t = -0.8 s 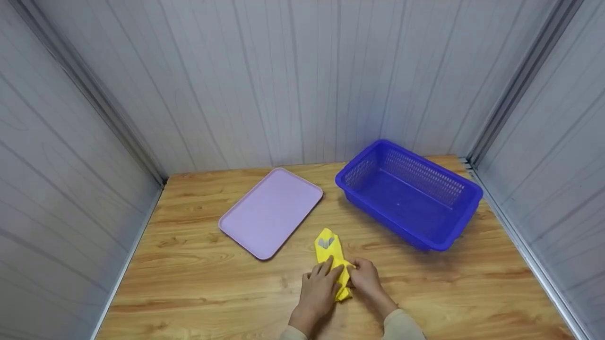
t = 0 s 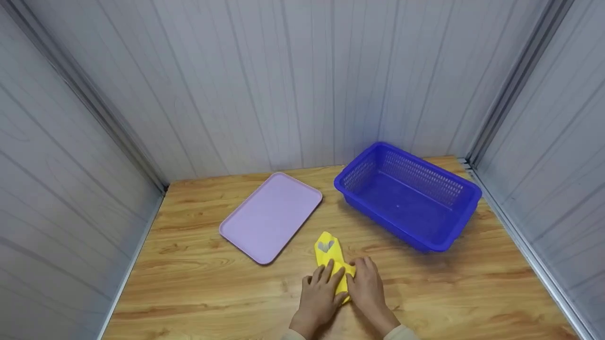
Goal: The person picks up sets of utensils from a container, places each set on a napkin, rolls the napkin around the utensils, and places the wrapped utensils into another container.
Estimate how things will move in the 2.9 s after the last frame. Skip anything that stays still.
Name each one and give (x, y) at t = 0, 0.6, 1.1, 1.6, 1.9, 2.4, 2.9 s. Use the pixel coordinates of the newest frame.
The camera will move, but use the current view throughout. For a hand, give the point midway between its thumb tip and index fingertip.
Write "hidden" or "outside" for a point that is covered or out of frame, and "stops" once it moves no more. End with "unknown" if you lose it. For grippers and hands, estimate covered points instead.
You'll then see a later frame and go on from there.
yellow napkin roll with utensils: (334, 265) (332, 264) (332, 268) (334, 269) (335, 269) (364, 244) (410, 196)
left hand: (343, 277) (339, 278) (326, 267) (329, 267) (335, 266) (361, 240) (399, 191)
right hand: (344, 268) (335, 276) (335, 280) (336, 277) (339, 269) (366, 242) (413, 196)

